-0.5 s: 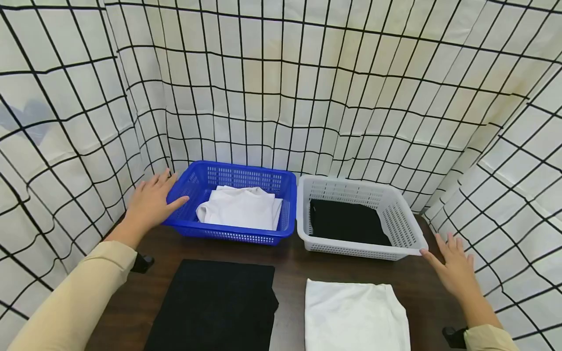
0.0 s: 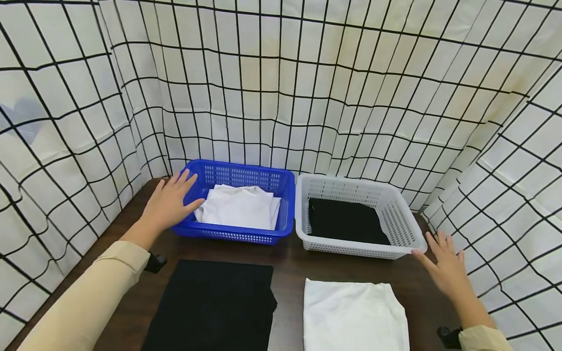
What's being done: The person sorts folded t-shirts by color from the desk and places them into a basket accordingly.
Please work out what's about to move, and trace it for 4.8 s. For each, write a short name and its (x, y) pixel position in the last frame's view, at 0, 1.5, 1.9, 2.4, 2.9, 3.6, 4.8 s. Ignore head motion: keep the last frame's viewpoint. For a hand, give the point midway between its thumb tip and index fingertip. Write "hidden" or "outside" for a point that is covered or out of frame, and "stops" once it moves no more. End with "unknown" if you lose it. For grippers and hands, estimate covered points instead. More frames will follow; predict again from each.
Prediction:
left hand: (191, 188) (237, 207) (247, 211) (258, 218) (264, 223) (274, 230) (290, 261)
right hand: (408, 239) (373, 246) (368, 249) (367, 251) unknown

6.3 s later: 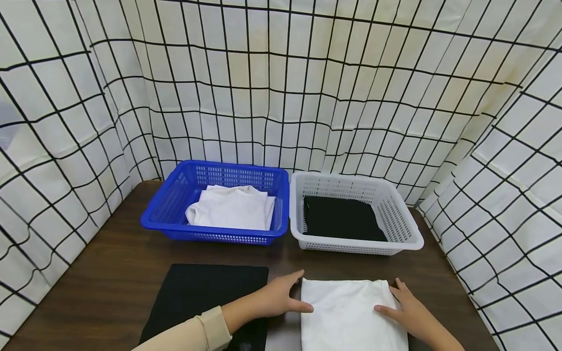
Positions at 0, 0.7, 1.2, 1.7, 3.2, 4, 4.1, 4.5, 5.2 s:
folded white t-shirt: (352, 321) (352, 321) (353, 322) (352, 322) (348, 322) (330, 304) (325, 299) (307, 275) (284, 247)
left hand: (298, 287) (297, 282) (296, 281) (301, 294) (303, 305) (278, 282) (273, 276) (253, 253) (233, 226)
right hand: (369, 292) (368, 300) (371, 302) (376, 308) (371, 322) (356, 293) (352, 289) (333, 268) (312, 243)

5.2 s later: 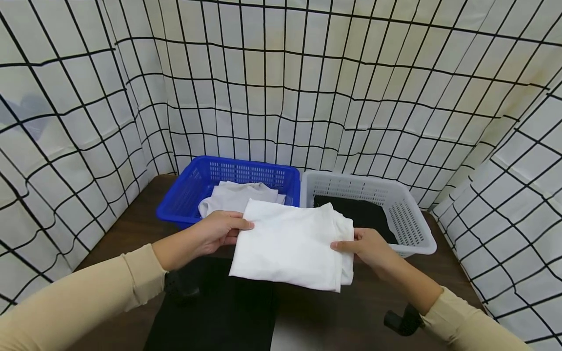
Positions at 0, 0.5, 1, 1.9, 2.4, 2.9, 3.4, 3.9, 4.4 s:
folded white t-shirt: (293, 244) (279, 220) (273, 204) (258, 184) (251, 179) (247, 181) (248, 189) (246, 195) (247, 197)
left hand: (244, 221) (234, 200) (229, 188) (215, 168) (210, 163) (208, 165) (211, 170) (210, 176) (214, 181)
right hand: (321, 241) (308, 219) (299, 203) (282, 184) (274, 179) (271, 183) (273, 187) (268, 192) (266, 195)

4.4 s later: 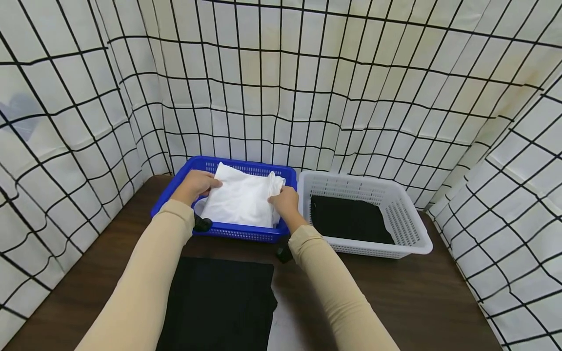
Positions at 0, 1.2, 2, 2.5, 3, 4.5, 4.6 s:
left hand: (210, 181) (209, 189) (201, 190) (196, 190) (199, 191) (202, 238) (201, 240)
right hand: (262, 195) (260, 202) (262, 201) (256, 197) (255, 201) (267, 286) (267, 288)

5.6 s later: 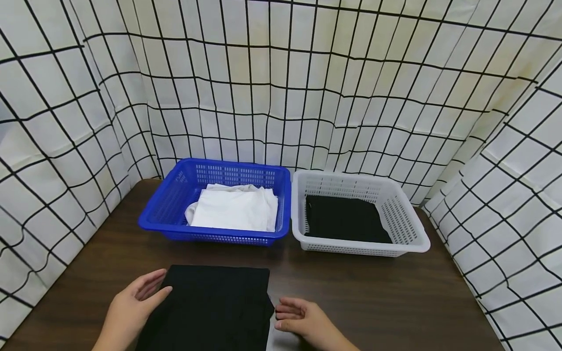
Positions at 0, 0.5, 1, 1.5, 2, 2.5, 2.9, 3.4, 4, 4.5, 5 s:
left hand: (162, 275) (151, 287) (152, 291) (154, 292) (155, 289) (155, 290) (154, 289) (156, 285) (162, 282) (163, 283) (162, 287)
right hand: (266, 310) (266, 311) (266, 307) (265, 304) (262, 302) (254, 303) (253, 301) (251, 296) (245, 297) stops

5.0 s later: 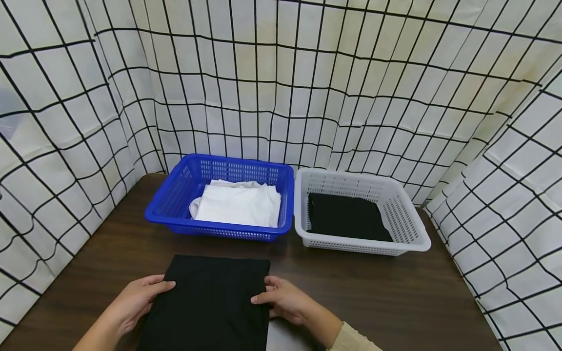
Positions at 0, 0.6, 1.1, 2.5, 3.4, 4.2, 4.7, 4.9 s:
folded black t-shirt: (212, 302) (212, 303) (214, 303) (222, 301) (234, 292) (251, 278) (264, 267) (271, 258)
left hand: (166, 279) (167, 281) (167, 283) (172, 280) (185, 270) (193, 248) (211, 238) (218, 233)
right hand: (245, 287) (249, 289) (247, 286) (257, 284) (270, 278) (290, 264) (304, 251) (309, 243)

